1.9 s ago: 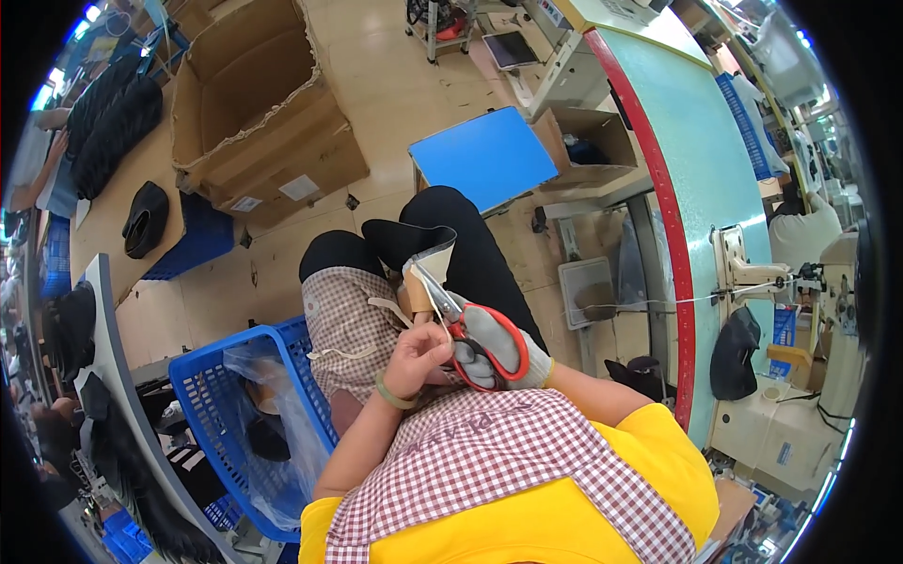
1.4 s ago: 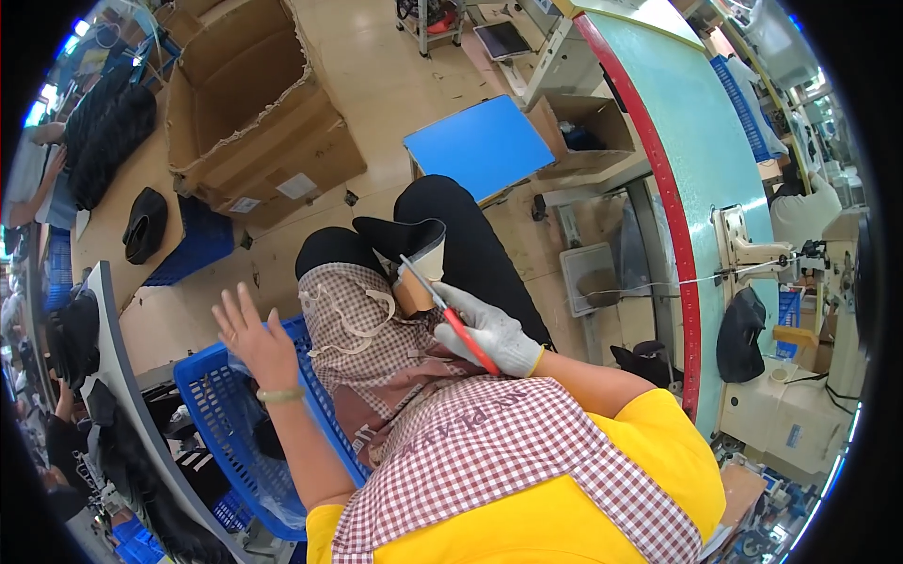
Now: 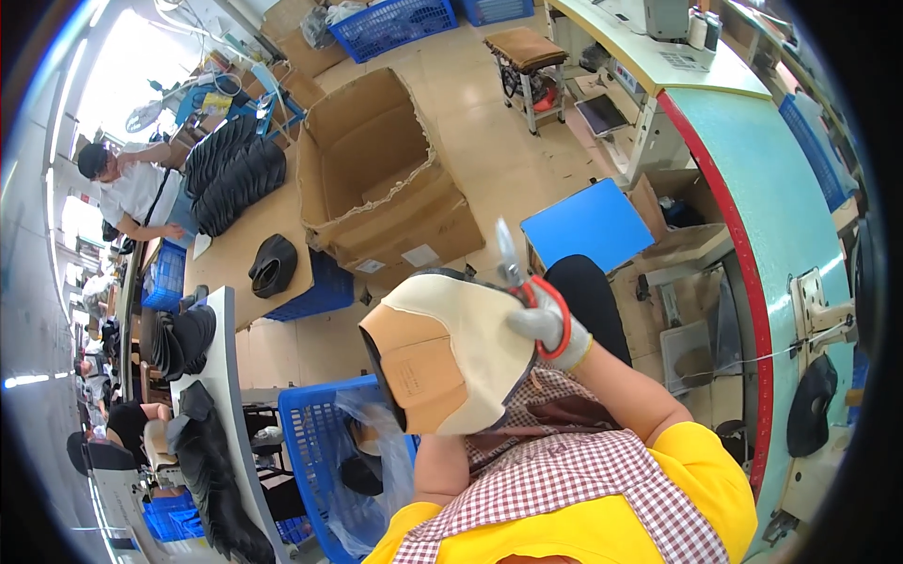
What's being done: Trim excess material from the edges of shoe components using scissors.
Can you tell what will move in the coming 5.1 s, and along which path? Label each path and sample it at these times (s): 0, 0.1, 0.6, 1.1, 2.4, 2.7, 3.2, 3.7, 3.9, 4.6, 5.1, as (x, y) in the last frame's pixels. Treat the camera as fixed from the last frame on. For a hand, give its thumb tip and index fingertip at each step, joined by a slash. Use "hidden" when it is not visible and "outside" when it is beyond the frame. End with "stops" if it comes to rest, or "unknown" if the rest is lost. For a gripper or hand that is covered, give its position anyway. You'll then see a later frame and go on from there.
red-handled scissors: (528, 289) (543, 273) (558, 248) (550, 234) (583, 224) (580, 225) (508, 280) (499, 275) (512, 262) (596, 205) (579, 357)
black shoe upper with cream and tan lining: (444, 350) (464, 345) (483, 319) (324, 267) (275, 262) stops
black shoe upper with cream and tan lining: (364, 434) (364, 434) (364, 434) hidden (384, 426) (381, 433) (323, 448) (455, 347) (478, 327) (518, 326) (493, 338)
left hand: (419, 327)/(431, 316) (423, 333)/(435, 322) (415, 324)/(412, 303) (307, 312)/(296, 304) (371, 426)/(361, 423) (371, 424)/(370, 424) (296, 479)/(284, 484) (395, 344)/(404, 341) (412, 327)/(437, 314) (524, 372)/(528, 371) (502, 361)/(476, 353)
right hand: (511, 318)/(494, 287) (526, 302)/(519, 265) (535, 291)/(537, 220) (534, 238)/(534, 219) (573, 202)/(566, 204) (573, 198)/(569, 209) (491, 276)/(488, 266) (469, 298)/(483, 257) (489, 278)/(506, 240) (569, 213)/(583, 196) (577, 372)/(571, 334)

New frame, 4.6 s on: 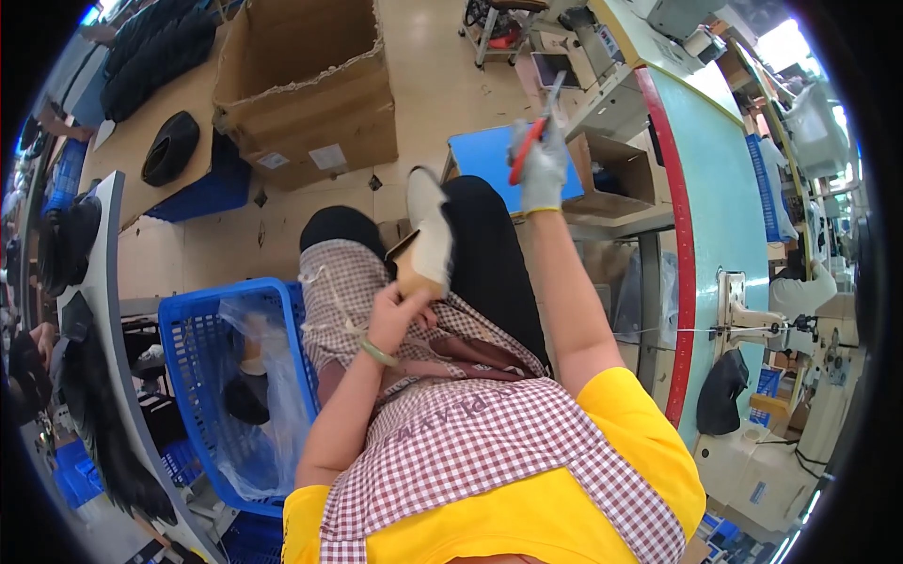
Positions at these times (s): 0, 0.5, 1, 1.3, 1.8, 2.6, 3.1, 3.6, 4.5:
red-handled scissors: (536, 133) (495, 283) (483, 307) (483, 313) (478, 324) (492, 325) (482, 312) (492, 332) (495, 311)
black shoe upper with cream and tan lining: (425, 243) (397, 251) (400, 247) (403, 253) (414, 257) (430, 245) (435, 248) (446, 271) (448, 258)
left hand: (429, 293)/(431, 293) (406, 277)/(377, 265) (405, 292)/(402, 288) (408, 300)/(406, 295) (410, 304)/(405, 300) (456, 306)/(459, 305) (464, 334)/(463, 335) (431, 389)/(430, 386) (450, 298)/(447, 301)
right hand: (505, 132)/(523, 122) (494, 298)/(486, 258) (500, 296)/(457, 293) (492, 300)/(458, 300) (482, 313)/(458, 305) (498, 316)/(477, 304) (492, 291)/(475, 300) (493, 327)/(482, 313) (490, 313)/(488, 297)

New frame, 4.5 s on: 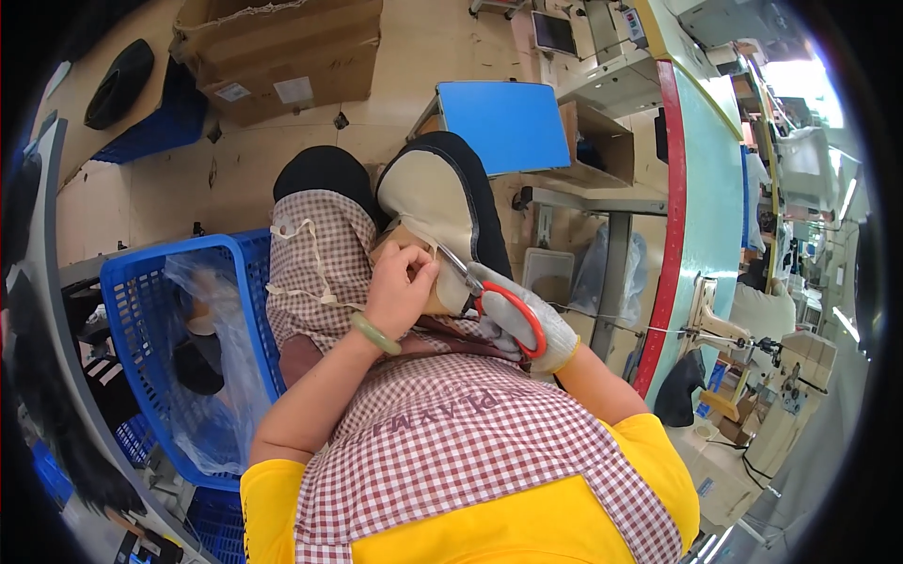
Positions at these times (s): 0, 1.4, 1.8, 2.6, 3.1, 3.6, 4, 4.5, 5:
red-handled scissors: (487, 292) (465, 251) (498, 270) (483, 243) (468, 272) (479, 266) stops
black shoe upper with cream and tan lining: (430, 219) (430, 209) (449, 222) (437, 210) (455, 209) stops
left hand: (435, 269)/(430, 271) (454, 295)/(454, 285) (419, 231)/(416, 210) (419, 195)/(422, 195) (430, 184)/(428, 195) stops
right hand: (486, 297)/(477, 272) (464, 242)/(455, 243) (510, 256)/(485, 249) (490, 239)/(469, 214) (478, 271)/(457, 251) (490, 258)/(466, 261) (487, 259)/(464, 258) (473, 268)/(466, 238) (477, 260)/(460, 240)

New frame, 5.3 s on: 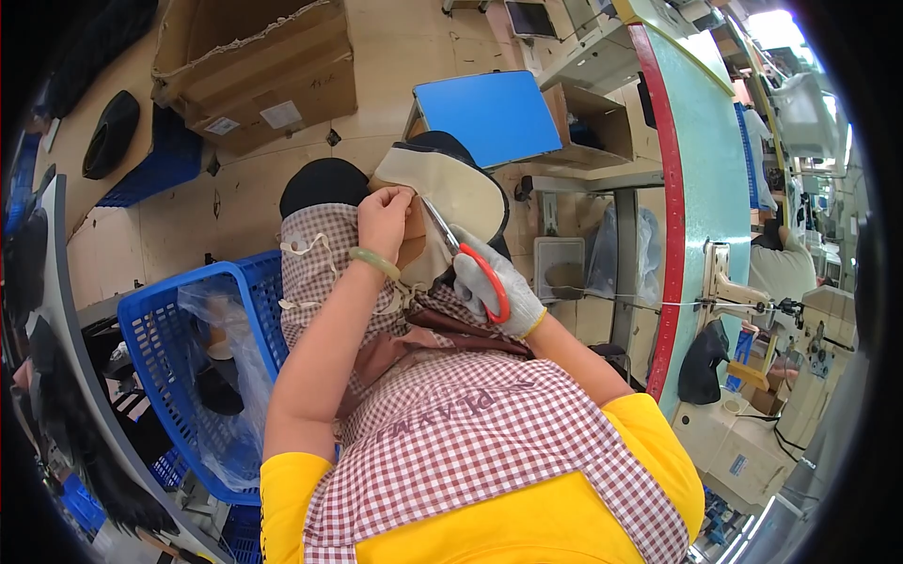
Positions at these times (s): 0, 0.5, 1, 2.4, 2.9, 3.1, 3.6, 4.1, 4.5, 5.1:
red-handled scissors: (464, 255) (470, 256) (465, 249) (472, 233) (478, 212) (479, 211) (478, 207) (453, 210) stops
black shoe upper with cream and tan lining: (442, 203) (442, 203) (440, 203) (439, 205) (433, 212) (432, 215) (437, 214) (429, 208) (421, 219) (417, 212)
left hand: (410, 189)/(413, 194) (418, 189)/(418, 197) (415, 190)/(417, 197) (415, 188)/(416, 195) (412, 188)/(413, 201) (415, 185)/(418, 204) (421, 198)/(422, 213) (425, 207)/(420, 229) (354, 179)/(358, 193) (369, 172)/(366, 188)
right hand: (459, 261)/(452, 236) (477, 248)/(458, 237) (461, 247)/(449, 229) (462, 240)/(455, 219) (468, 219)/(456, 204) (467, 218)/(456, 206) (466, 207)/(456, 197) (447, 193)/(439, 202) (445, 206)/(439, 194) (445, 203)/(432, 196)

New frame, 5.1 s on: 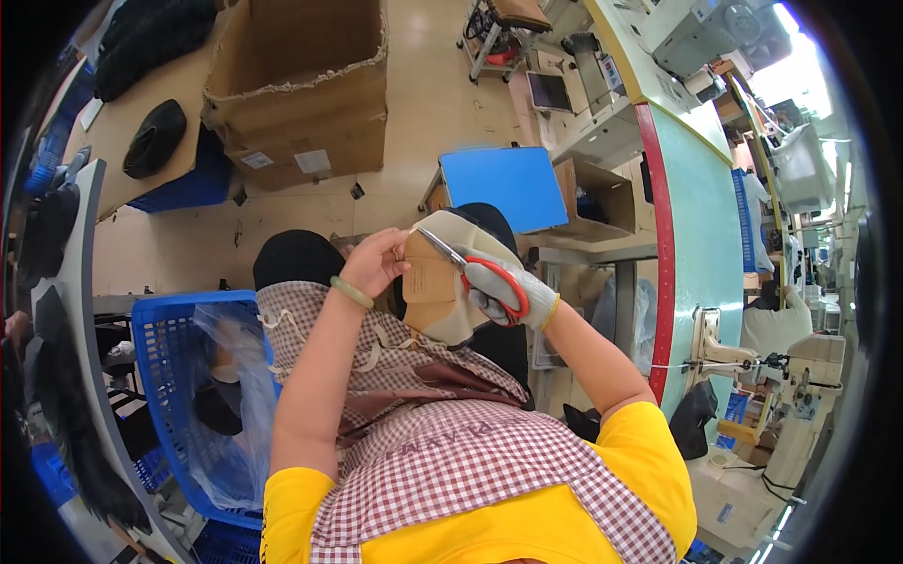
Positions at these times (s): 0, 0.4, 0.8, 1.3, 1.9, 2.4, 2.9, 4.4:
red-handled scissors: (473, 272) (423, 281) (480, 334) (485, 348) (505, 329) (558, 303) (433, 242) (497, 212)
black shoe upper with cream and tan lining: (440, 275) (366, 228) (428, 261) (447, 276) (456, 279) (466, 268) (341, 284) (137, 134)
left hand: (402, 233)/(398, 248) (358, 263)/(361, 286) (430, 318)/(427, 335) (461, 348)/(459, 364) (333, 271)/(322, 242) (465, 311)/(462, 292) (281, 262)/(307, 256) (157, 180)/(153, 169)
right hand: (467, 270)/(455, 263) (429, 291)/(402, 264) (489, 334)/(456, 313) (496, 343)/(471, 320) (505, 332)/(492, 306) (532, 305)/(529, 271) (419, 257)/(390, 230) (488, 194)/(488, 182)

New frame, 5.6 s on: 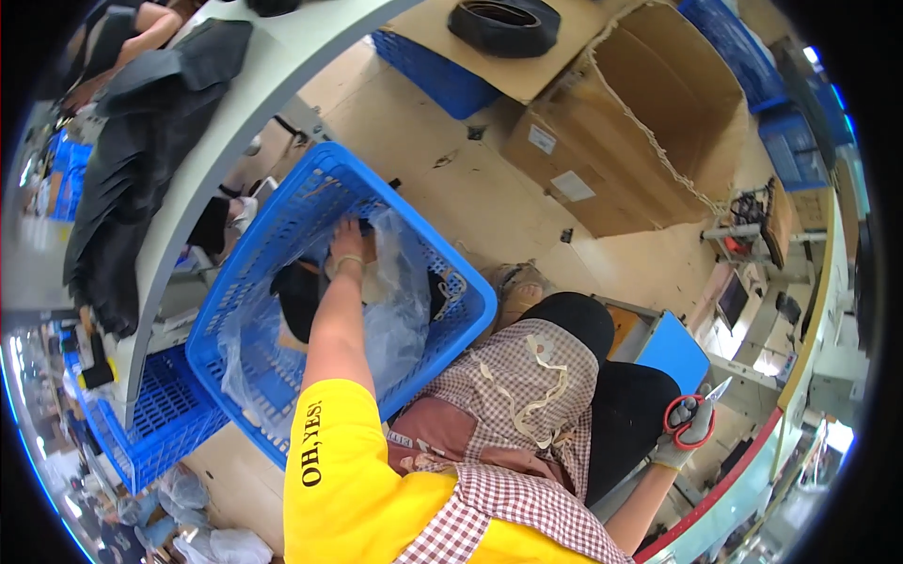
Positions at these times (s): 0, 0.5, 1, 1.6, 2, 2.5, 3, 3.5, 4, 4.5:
red-handled scissors: (694, 415) (695, 404) (654, 382) (697, 405) (684, 403) (685, 390) (635, 459) (600, 493) (605, 483) (598, 479)
black shoe upper with cream and tan lining: (364, 261) (337, 293) (436, 249) (641, 387) (633, 413) (635, 418) (632, 397) (631, 388) stops
left hand: (359, 240)/(352, 218) (326, 283)/(316, 277) (342, 265)/(327, 243) (591, 308)/(606, 320) (582, 355)/(586, 383) (574, 429)/(582, 413) (588, 414)/(606, 406) (588, 425)/(596, 424) stops
right hand: (710, 401)/(708, 385) (712, 388)/(707, 375) (642, 375)/(662, 342) (676, 398)/(699, 384) (675, 400)/(695, 389) (677, 390)/(694, 383) (635, 467)/(647, 436) (611, 507)/(596, 461) (612, 495)/(598, 454) (615, 486)/(588, 449)

